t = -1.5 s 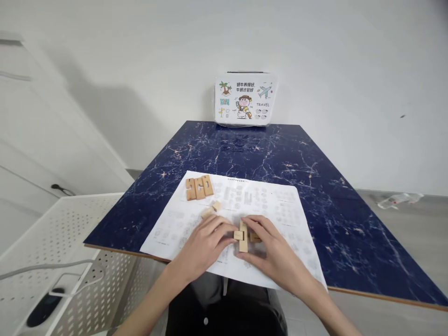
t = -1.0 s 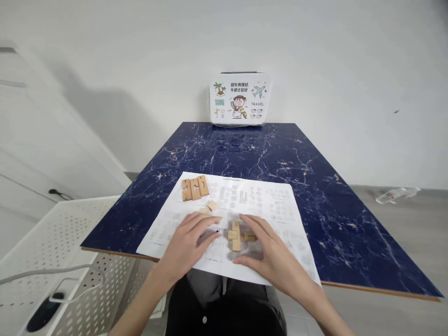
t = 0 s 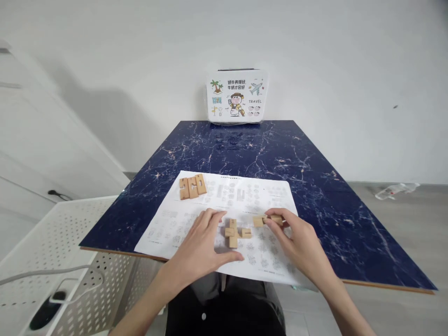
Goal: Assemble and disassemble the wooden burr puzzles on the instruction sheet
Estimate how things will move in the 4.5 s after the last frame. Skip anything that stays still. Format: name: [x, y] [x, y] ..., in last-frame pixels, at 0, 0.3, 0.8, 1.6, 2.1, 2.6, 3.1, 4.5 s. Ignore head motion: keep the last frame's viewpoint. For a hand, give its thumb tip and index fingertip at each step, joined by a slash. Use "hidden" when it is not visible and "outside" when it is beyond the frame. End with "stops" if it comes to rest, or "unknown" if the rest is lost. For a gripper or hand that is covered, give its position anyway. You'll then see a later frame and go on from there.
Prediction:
light notched wooden block: [266, 220] [263, 220] [264, 219] [250, 208] [255, 212] [253, 214] [240, 198] [237, 196]
light notched wooden block: [239, 232] [238, 234] [221, 226] [234, 225] [238, 224] [237, 226] [219, 215] [235, 207]
light notched wooden block: [233, 234] [232, 236] [215, 230] [230, 229] [235, 227] [230, 220] [213, 207] [226, 197]
left hand: [241, 256]/[230, 216] [238, 256]/[234, 224] [221, 245]/[216, 216] [237, 245]/[234, 210] [244, 246]/[239, 209] [235, 228]/[234, 209] [214, 213]/[214, 202] [231, 200]/[231, 187]
right hand: [267, 220]/[265, 218] [264, 221]/[263, 218] [265, 216]/[265, 219] [259, 207]/[246, 216] [263, 208]/[246, 209] [260, 214]/[247, 216] [253, 188]/[243, 197] [242, 190]/[230, 205]

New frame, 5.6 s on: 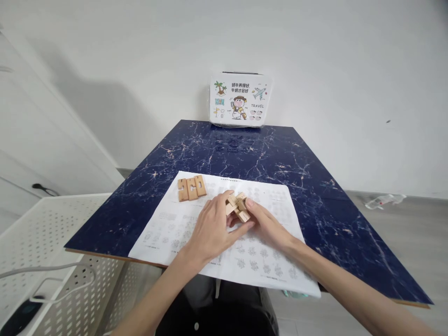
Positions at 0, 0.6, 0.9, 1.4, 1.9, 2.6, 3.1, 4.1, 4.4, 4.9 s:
light notched wooden block: [240, 202] [236, 206] [233, 214] [234, 221] [234, 224] [230, 226] [272, 204] [284, 198] stops
light notched wooden block: [242, 215] [237, 218] [234, 227] [233, 235] [234, 237] [234, 235] [275, 208] [284, 200] stops
light notched wooden block: [231, 205] [226, 209] [222, 217] [224, 224] [224, 225] [225, 225] [270, 203] [282, 198] stops
flat brown slotted wooden piece: [183, 189] [183, 189] [183, 189] [183, 189] [183, 189] [183, 189] [183, 189] [191, 189] [205, 210] [222, 230]
flat brown slotted wooden piece: [192, 189] [192, 189] [192, 189] [192, 189] [192, 189] [192, 189] [192, 189] [198, 187] [217, 208] [248, 233]
flat brown slotted wooden piece: [200, 186] [200, 186] [200, 186] [200, 186] [200, 186] [200, 186] [200, 186] [202, 187] [217, 207] [245, 229]
left hand: [252, 224]/[235, 192] [245, 227]/[235, 198] [240, 238]/[233, 205] [239, 249]/[236, 211] [237, 248]/[235, 211] [235, 241]/[235, 209] [191, 211]/[184, 187] [207, 198]/[201, 177] [223, 222]/[217, 192] [244, 258]/[234, 208]
right hand: [246, 198]/[229, 211] [245, 204]/[226, 215] [238, 216]/[233, 215] [235, 224]/[241, 231] [236, 226]/[241, 230] [234, 220]/[247, 234] [279, 202]/[293, 218] [273, 238]/[281, 250] [275, 236]/[280, 248] [271, 238]/[276, 247]

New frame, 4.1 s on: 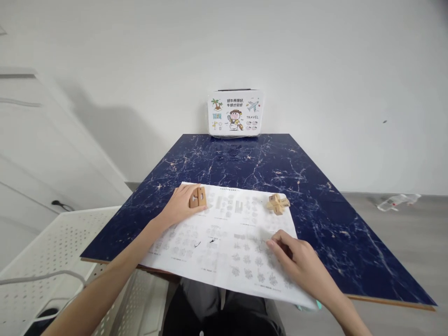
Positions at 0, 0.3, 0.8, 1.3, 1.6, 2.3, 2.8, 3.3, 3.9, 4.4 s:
flat brown slotted wooden piece: [193, 199] [206, 218] [222, 236] [215, 237] [212, 235] [207, 234] [229, 231] [232, 234] [234, 223] [233, 224]
flat brown slotted wooden piece: [198, 197] [214, 215] [237, 236] [230, 239] [230, 239] [230, 239] [230, 239] [230, 239] hidden hidden
flat brown slotted wooden piece: [203, 197] [217, 214] [243, 235] [243, 232] [246, 233] [247, 224] [243, 224] [242, 225] [228, 229] [223, 233]
left hand: [207, 207]/[202, 187] [222, 229]/[216, 200] [242, 263]/[232, 215] [219, 254]/[221, 217] [215, 241]/[209, 229] [203, 235]/[200, 237] [222, 235]/[225, 240] [226, 234]/[226, 246] [226, 227]/[226, 240] [221, 229]/[222, 241]
right hand: [267, 242]/[277, 254] [269, 240]/[276, 252] [266, 243]/[273, 251] [248, 250]/[244, 238] [248, 249]/[249, 239] [256, 236]/[255, 239] [249, 240]/[241, 238] [252, 242]/[243, 228] [240, 247]/[233, 236] [237, 250]/[229, 241]

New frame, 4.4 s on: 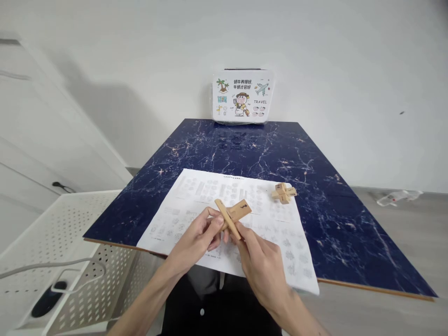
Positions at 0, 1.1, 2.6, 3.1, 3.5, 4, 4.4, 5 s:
flat brown slotted wooden piece: [237, 211] [213, 204] [222, 232] [221, 238] [219, 239] [231, 217] [265, 174] [269, 175]
flat brown slotted wooden piece: hidden [231, 224] [221, 211] [221, 221] [222, 222] [237, 208] [268, 172] [270, 176]
flat brown slotted wooden piece: [227, 219] [204, 212] [233, 231] [228, 227] [220, 226] [242, 217] [265, 172] [267, 175]
left hand: [225, 216]/[226, 227] [201, 213]/[200, 219] [214, 230]/[215, 235] [212, 228]/[214, 232] [208, 225]/[208, 230] [204, 220]/[208, 213] stops
right hand: [241, 237]/[233, 228] [227, 233]/[235, 224] [220, 206]/[220, 210] [219, 218]/[215, 217] [220, 216]/[215, 218] [243, 201]/[245, 208] [271, 163]/[269, 167] [280, 160]/[277, 163]

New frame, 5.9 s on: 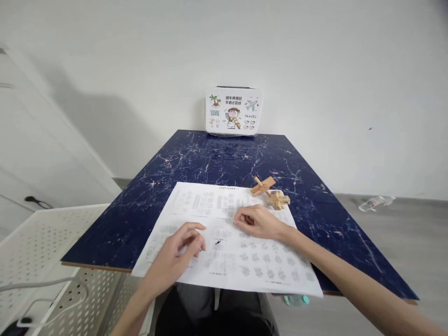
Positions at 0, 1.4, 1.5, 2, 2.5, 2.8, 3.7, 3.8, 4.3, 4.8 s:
light notched wooden block: [278, 199] [278, 199] [278, 199] [274, 197] [242, 211] [229, 224] [212, 224] stops
light notched wooden block: [278, 201] [278, 201] [278, 201] [274, 199] [234, 211] [225, 226] [210, 224] stops
light notched wooden block: [276, 199] [276, 199] [276, 199] [272, 198] [242, 214] [232, 229] [213, 228] stops
left hand: [202, 237]/[205, 233] [187, 225]/[188, 224] [187, 224]/[188, 224] [187, 226]/[188, 225] [198, 228]/[200, 229] [223, 233]/[223, 233] [218, 238]/[210, 209] [216, 235]/[211, 211] [216, 234]/[213, 214] [216, 235]/[213, 216]
right hand: [234, 221]/[240, 228] [283, 173]/[284, 185] [281, 174]/[282, 187] [274, 180]/[276, 196] [251, 183]/[252, 206] [223, 195]/[226, 220] [221, 227]/[222, 225] [220, 228]/[222, 226] [221, 227]/[219, 224] [221, 229]/[218, 223]

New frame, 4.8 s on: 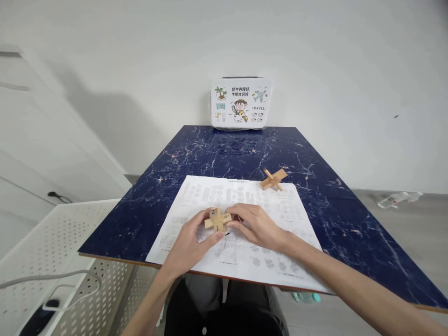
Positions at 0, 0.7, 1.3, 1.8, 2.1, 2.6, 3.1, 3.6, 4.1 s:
light notched wooden block: [218, 221] [218, 224] [216, 224] [237, 218] [242, 219] [242, 218] [241, 217] [246, 215] [178, 191]
light notched wooden block: [217, 221] [221, 224] [222, 222] [215, 221] [214, 216] [224, 222] [254, 218] [251, 218] [182, 190]
light notched wooden block: [220, 226] [220, 230] [219, 231] [215, 225] [215, 223] [224, 232] [229, 224] [242, 219] [174, 194]
left hand: [222, 230]/[219, 211] [219, 229]/[224, 217] [215, 222]/[224, 217] [216, 224]/[219, 215] [219, 231]/[214, 209] [227, 241]/[222, 216] [233, 238]/[230, 214] [261, 235]/[251, 208] [190, 196]/[178, 185]
right hand: [228, 224]/[225, 218] [229, 226]/[222, 220] [222, 251]/[218, 207] [234, 234]/[231, 203] [240, 234]/[239, 207] [236, 219]/[235, 219] [257, 207]/[256, 215] [255, 202]/[252, 206] [254, 205]/[252, 208]

